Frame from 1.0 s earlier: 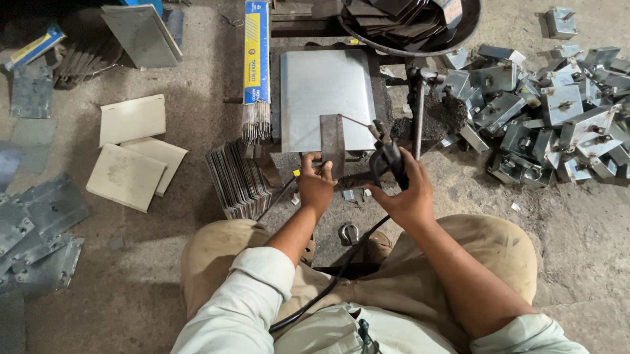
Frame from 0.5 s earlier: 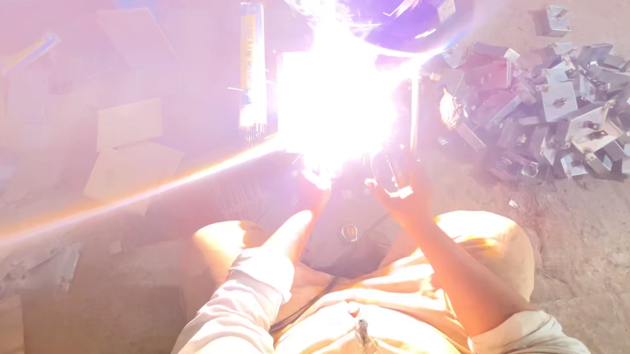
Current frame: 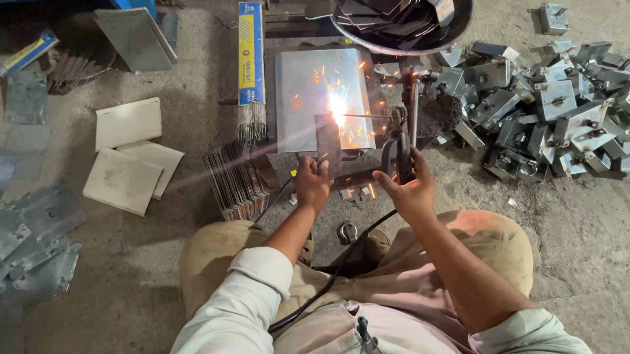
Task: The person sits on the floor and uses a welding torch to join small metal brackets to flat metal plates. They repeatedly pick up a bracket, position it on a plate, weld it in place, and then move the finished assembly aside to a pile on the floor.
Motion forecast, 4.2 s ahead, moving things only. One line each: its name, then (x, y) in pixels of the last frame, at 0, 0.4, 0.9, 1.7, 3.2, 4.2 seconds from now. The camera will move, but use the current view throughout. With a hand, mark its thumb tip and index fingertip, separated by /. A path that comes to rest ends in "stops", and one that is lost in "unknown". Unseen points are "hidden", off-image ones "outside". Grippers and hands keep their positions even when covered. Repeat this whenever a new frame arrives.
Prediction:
black welding electrode holder with rod: (401, 151) (403, 151) (400, 153) (396, 155) (306, 197) (300, 200)
left hand: (328, 162)/(318, 168) (328, 164)/(320, 166) (327, 162)/(320, 168) (327, 162)/(318, 168) (341, 176)/(329, 186) (346, 182)/(345, 177)
right hand: (375, 175)/(403, 147) (378, 174)/(401, 151) (376, 176)/(398, 150) (370, 181)/(395, 150) (326, 228)/(317, 205) (314, 228)/(309, 206)

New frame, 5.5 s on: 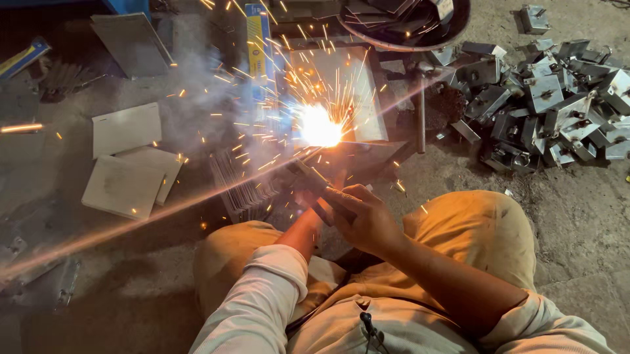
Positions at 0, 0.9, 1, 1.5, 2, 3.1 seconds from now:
black welding electrode holder with rod: (317, 184) (443, 171) (438, 164) (422, 161) stops
left hand: (349, 178)/(350, 181) (343, 201)/(354, 164) (342, 201)/(352, 163) (340, 206)/(347, 166) stops
right hand: (332, 212)/(325, 189) (445, 173)/(442, 154) (426, 179)/(438, 158) (402, 183)/(423, 155) (405, 181)/(418, 154) (399, 179)/(420, 148)

